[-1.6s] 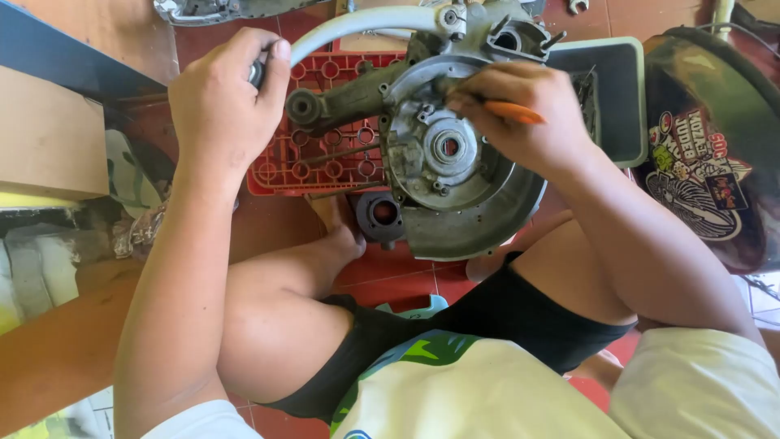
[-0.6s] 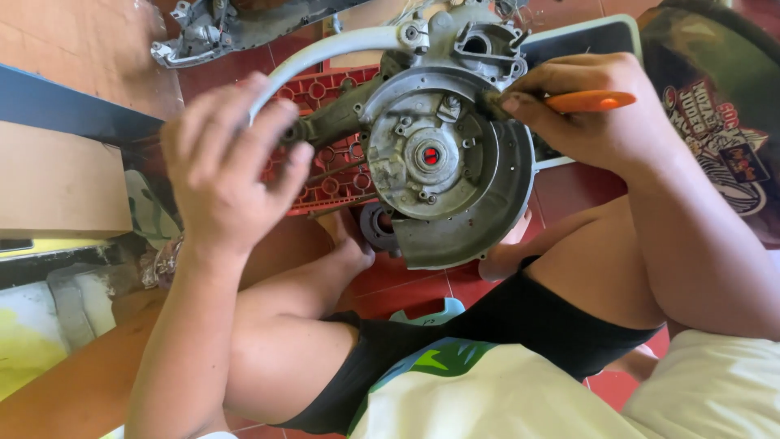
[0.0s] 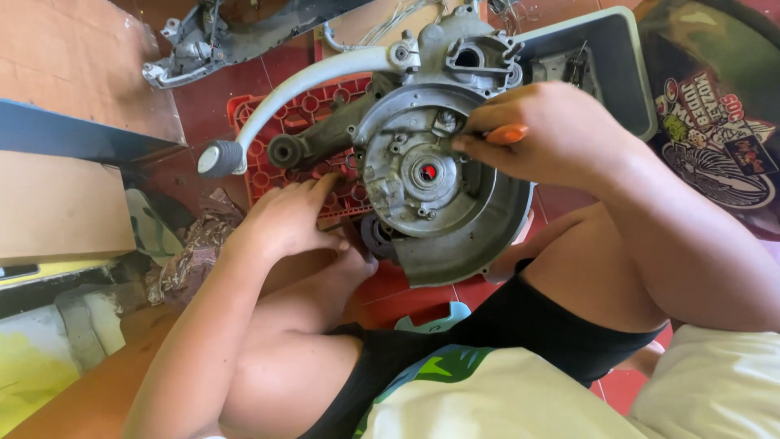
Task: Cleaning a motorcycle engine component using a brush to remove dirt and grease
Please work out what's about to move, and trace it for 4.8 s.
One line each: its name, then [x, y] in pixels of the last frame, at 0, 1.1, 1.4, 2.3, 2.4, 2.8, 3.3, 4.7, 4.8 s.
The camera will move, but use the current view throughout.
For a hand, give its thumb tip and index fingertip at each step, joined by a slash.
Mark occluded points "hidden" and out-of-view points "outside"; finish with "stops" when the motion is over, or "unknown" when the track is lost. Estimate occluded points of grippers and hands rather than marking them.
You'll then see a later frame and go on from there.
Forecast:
orange-handled brush: [497, 135] [471, 163] [456, 159] [459, 162] [464, 152] [478, 142] [507, 94] [546, 36] [555, 18]
left hand: [345, 249]/[337, 176] [334, 245]/[334, 197] [331, 240]/[332, 197] [331, 241]/[334, 197] [332, 240]/[335, 196] [330, 240]/[333, 196] [329, 237]/[336, 184] [345, 224]/[349, 182] [339, 222]/[342, 179]
right hand: [459, 143]/[492, 144] [430, 156]/[432, 151] [422, 161]/[426, 152] [419, 162]/[415, 151] [431, 154]/[429, 140] [453, 146]/[471, 142] [472, 100]/[507, 115] [498, 40]/[495, 31] [514, 12]/[515, 22]

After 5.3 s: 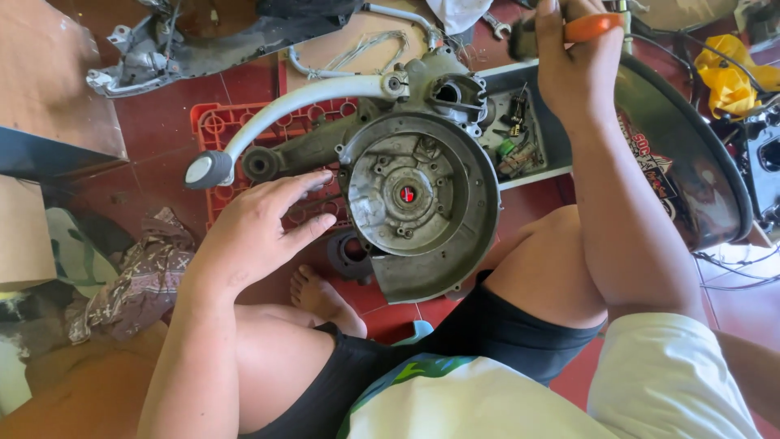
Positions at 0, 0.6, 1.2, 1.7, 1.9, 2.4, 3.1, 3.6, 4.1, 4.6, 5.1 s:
orange-handled brush: [575, 29] [506, 42] [484, 42] [470, 45] [477, 38] [505, 30] [551, 28] [435, 142] [472, 100] [491, 122] [496, 119]
left hand: [328, 222]/[329, 174] [327, 224]/[327, 176] [328, 224]/[329, 176] [319, 217]/[319, 171] [317, 219]/[316, 172] [315, 221]/[310, 174] [309, 203]/[295, 159] [230, 215]/[222, 179] [265, 209]/[257, 168] stops
right hand: outside/[569, 45] [476, 76]/[473, 76] [476, 69]/[479, 73] [474, 77]/[497, 79] [475, 74]/[481, 74] [488, 40]/[514, 62] outside/[519, 14] [385, 146]/[384, 131] [428, 116]/[438, 118] [439, 126]/[445, 106] [456, 133]/[479, 136]

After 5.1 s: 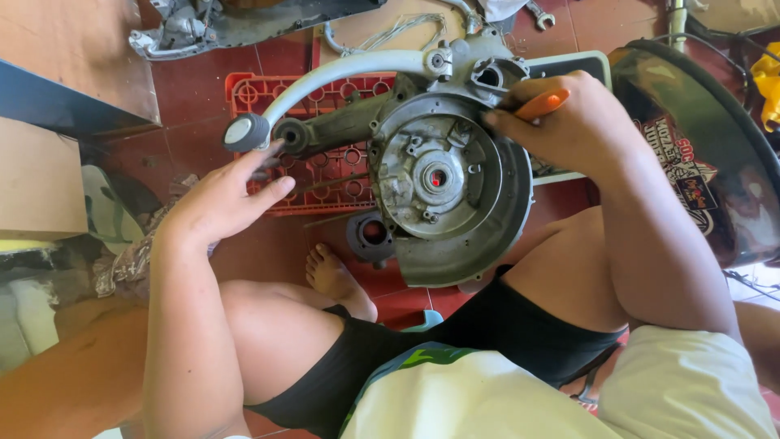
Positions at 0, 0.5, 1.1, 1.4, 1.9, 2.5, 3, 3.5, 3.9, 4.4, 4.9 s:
orange-handled brush: [534, 107] [501, 122] [542, 116] [560, 125] [542, 181] [413, 267] [445, 145] [443, 154] [450, 147] [530, 80] [553, 70]
left hand: [290, 179]/[282, 145] [294, 177]/[286, 139] [286, 181]/[280, 142] [299, 179]/[292, 139] [310, 181]/[301, 141] [302, 194]/[292, 153] [263, 178]/[252, 146] [262, 151]/[242, 108] [264, 152]/[251, 115] [270, 153]/[259, 115] [272, 153]/[260, 116]
right hand: [490, 119]/[514, 124] [459, 134]/[455, 110] [512, 128]/[546, 147] [509, 125]/[520, 128] [504, 202]/[517, 202] [372, 278]/[360, 245] [405, 153]/[409, 140] [400, 159]/[411, 155] [413, 164]/[433, 173] [474, 72]/[476, 75] [515, 46]/[511, 34]

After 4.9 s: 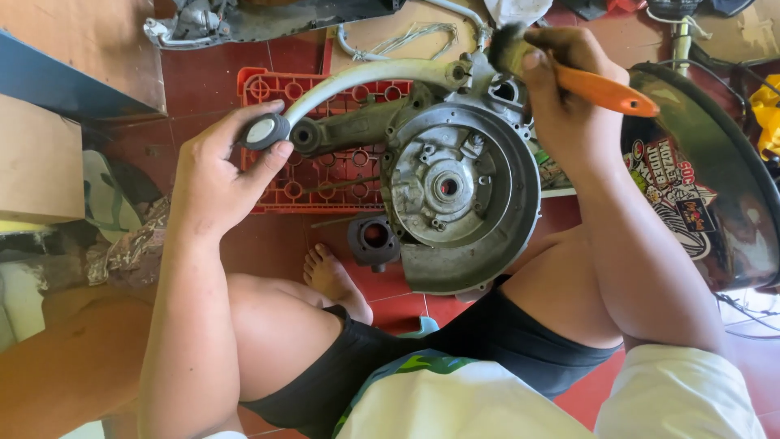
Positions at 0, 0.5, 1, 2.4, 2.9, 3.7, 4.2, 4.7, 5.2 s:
orange-handled brush: [573, 80] [531, 91] [571, 111] [567, 94] [568, 102] [575, 65] [558, 70] [558, 81] [571, 54]
metal engine crankcase with kick-start lever: [448, 178] [450, 176] [452, 176] [426, 164] [422, 165] [434, 172] stops
left hand: [287, 146]/[277, 108] [284, 145]/[275, 109] [278, 148]/[268, 110] [209, 26]/[233, 43] [201, 13]/[222, 34] [225, 61]/[243, 77] [222, 64]/[242, 79] [232, 67]/[250, 81] [233, 65]/[252, 82]
right hand: [536, 55]/[533, 42] [487, 96]/[489, 86] [530, 122]/[520, 99] [548, 97]/[551, 97] [532, 107]/[535, 119] [551, 69]/[559, 80] [540, 84]/[547, 103] [533, 95]/[547, 116] [559, 45]/[562, 76]

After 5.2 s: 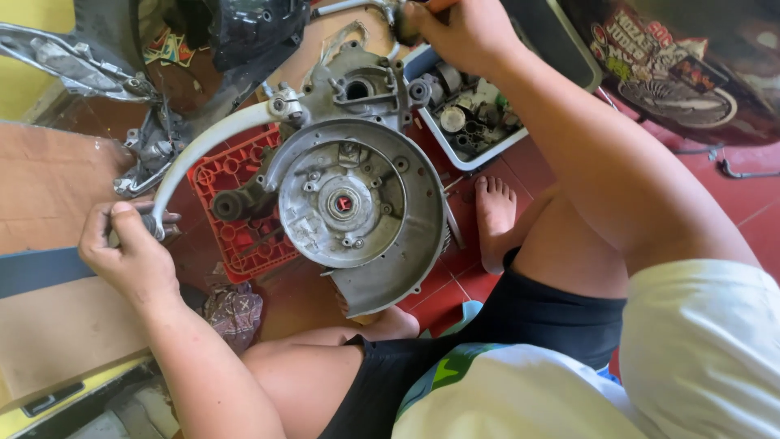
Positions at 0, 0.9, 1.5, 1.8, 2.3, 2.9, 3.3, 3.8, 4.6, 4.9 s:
orange-handled brush: [427, 10] outside [450, 29] [449, 38] [443, 46] [435, 93] [460, 34] [451, 63] [427, 93] [437, 44]
right hand: [409, 10]/[433, 34] outside/[420, 37] [421, 58]/[437, 74] [414, 68]/[445, 85] [407, 70]/[428, 78] [424, 132]/[439, 134] [424, 59]/[438, 69] [428, 90]/[438, 93] [421, 114]/[435, 114] [420, 66]/[458, 80]

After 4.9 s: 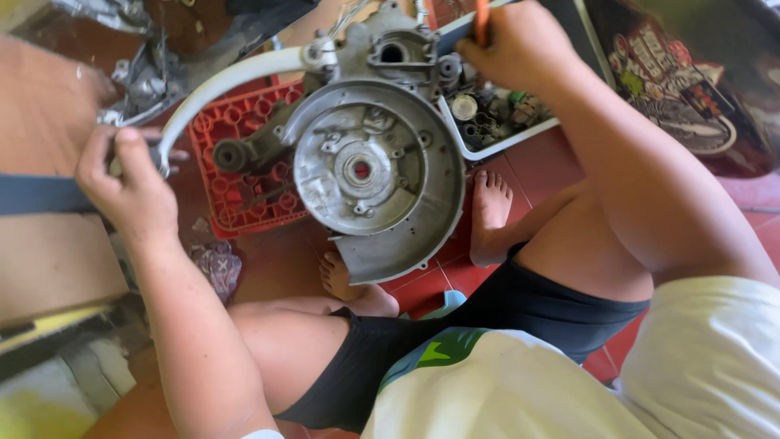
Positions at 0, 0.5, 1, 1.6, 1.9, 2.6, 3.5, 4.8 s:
orange-handled brush: [481, 22] [532, 25] [411, 140] [388, 170] [376, 111] [341, 147] [344, 157] [368, 199]
metal engine crankcase with kick-start lever: [362, 161] [360, 161] [353, 160] [347, 164] [342, 169] [325, 182] [320, 181] [328, 170]
left hand: [126, 134]/[156, 137] [131, 128]/[163, 135] [134, 127]/[162, 135] [129, 126]/[158, 138] [133, 128]/[154, 136] [141, 125]/[160, 144] [136, 135]/[140, 126] [135, 128]/[163, 148]
right hand: [459, 42]/[494, 63] [468, 2]/[472, 39] [384, 163]/[411, 154] [348, 210]/[348, 196] [328, 113]/[327, 97] [305, 161]/[319, 168] [302, 156]/[313, 153] [335, 215]/[352, 216]

